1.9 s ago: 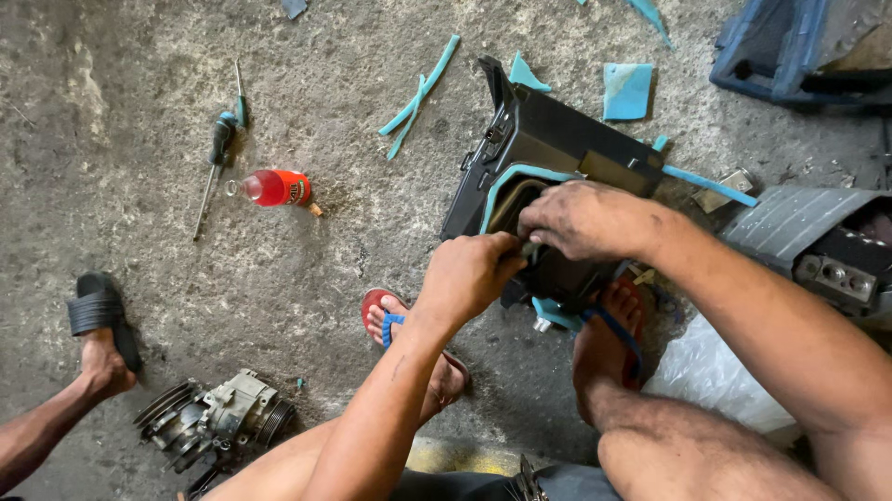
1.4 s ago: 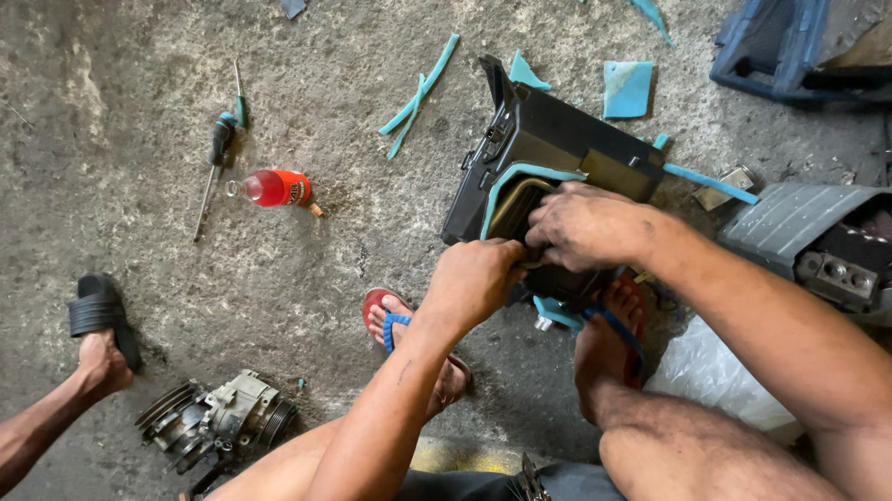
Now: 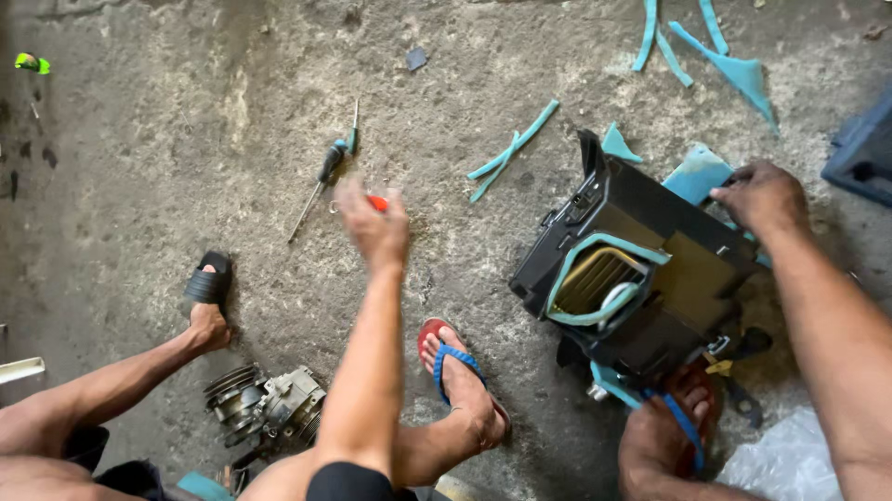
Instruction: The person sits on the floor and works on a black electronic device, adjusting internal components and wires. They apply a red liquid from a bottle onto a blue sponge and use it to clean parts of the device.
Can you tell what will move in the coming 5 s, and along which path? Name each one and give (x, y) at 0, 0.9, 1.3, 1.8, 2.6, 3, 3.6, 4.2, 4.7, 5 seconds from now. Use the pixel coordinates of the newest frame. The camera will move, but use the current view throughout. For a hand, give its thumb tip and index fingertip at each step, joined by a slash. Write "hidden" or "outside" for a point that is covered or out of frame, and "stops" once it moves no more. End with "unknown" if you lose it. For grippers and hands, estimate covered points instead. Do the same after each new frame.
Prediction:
glass bottle with red label: (374, 203) (373, 204) (338, 423) (358, 453) (380, 406) (381, 405) (387, 408) (400, 395) (421, 291) (428, 255)
square blue sponge piece: (697, 175) (830, 183) (682, 393) (598, 385) (578, 385) (577, 398) (581, 398) (571, 388) (584, 421) (692, 485)
left hand: (395, 187)/(353, 169) (366, 159)/(336, 158) (437, 293)/(356, 223) (476, 350)/(469, 314) (499, 325)/(500, 307) (492, 327)/(499, 310) (499, 325)/(502, 311) (519, 306)/(502, 291) (487, 208)/(472, 197) (467, 230)/(431, 223)
right hand: (713, 191)/(742, 182) (846, 147)/(855, 124) (705, 342)/(699, 267) (609, 354)/(602, 316) (586, 350)/(586, 319) (586, 364)/(587, 324) (590, 362)/(590, 329) (581, 376)/(577, 327) (600, 392)/(588, 343) (713, 453)/(706, 387)

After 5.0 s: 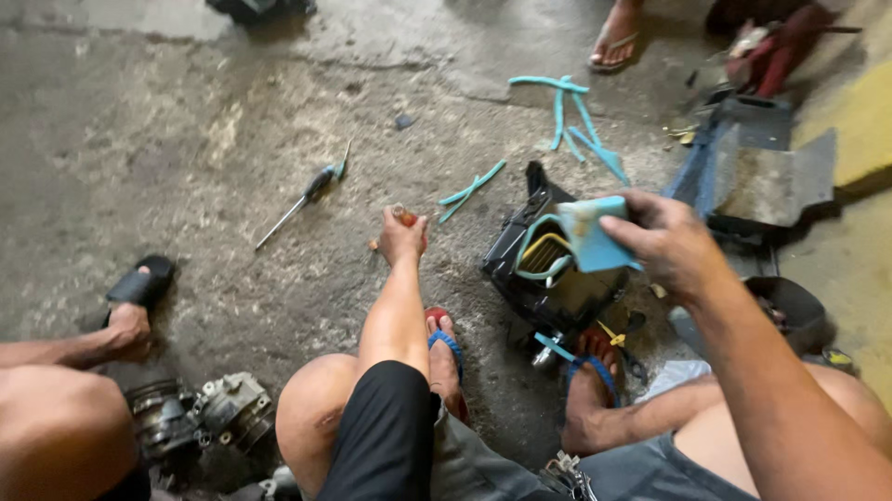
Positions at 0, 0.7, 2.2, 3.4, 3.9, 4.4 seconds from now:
glass bottle with red label: (406, 220) (416, 269) stops
square blue sponge piece: (598, 232) (622, 230) (604, 245) (600, 266) (602, 240) (604, 244)
light blue foam sealing strip: (537, 223) (537, 223) (494, 248) (504, 253) (499, 253) (493, 252)
left hand: (427, 221)/(400, 214) (448, 310)/(443, 301) (585, 241)/(585, 231) stops
right hand: (604, 224)/(597, 210) (625, 219)/(618, 204) (616, 270)/(605, 256) (593, 262)/(602, 248) (617, 255)/(599, 242) (625, 239)/(621, 239)

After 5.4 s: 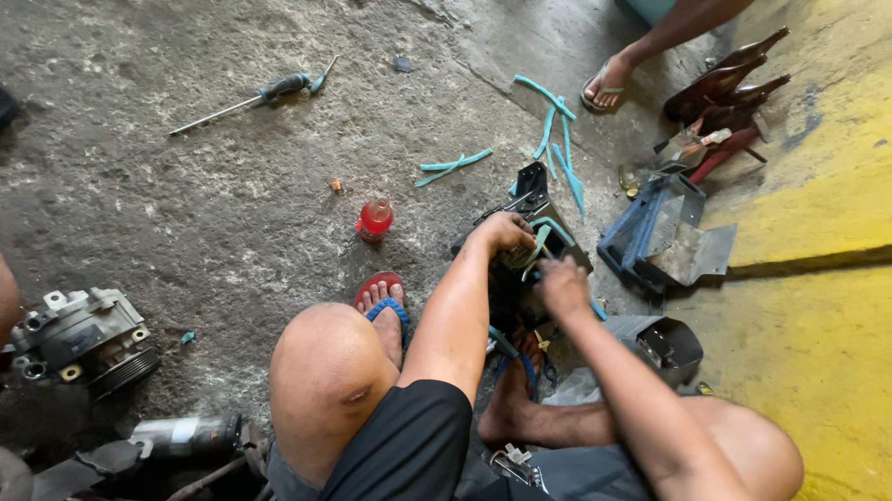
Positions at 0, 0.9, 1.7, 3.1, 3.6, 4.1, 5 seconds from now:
square blue sponge piece: (546, 260) (530, 272) (534, 271) (542, 285) (541, 250) (573, 247) (551, 246)
right hand: (539, 285)/(541, 269) (531, 279)/(535, 268) (530, 275)/(538, 254) (561, 284)/(545, 269) (561, 262)/(552, 244) (577, 262)/(570, 240) (568, 261)/(556, 241)

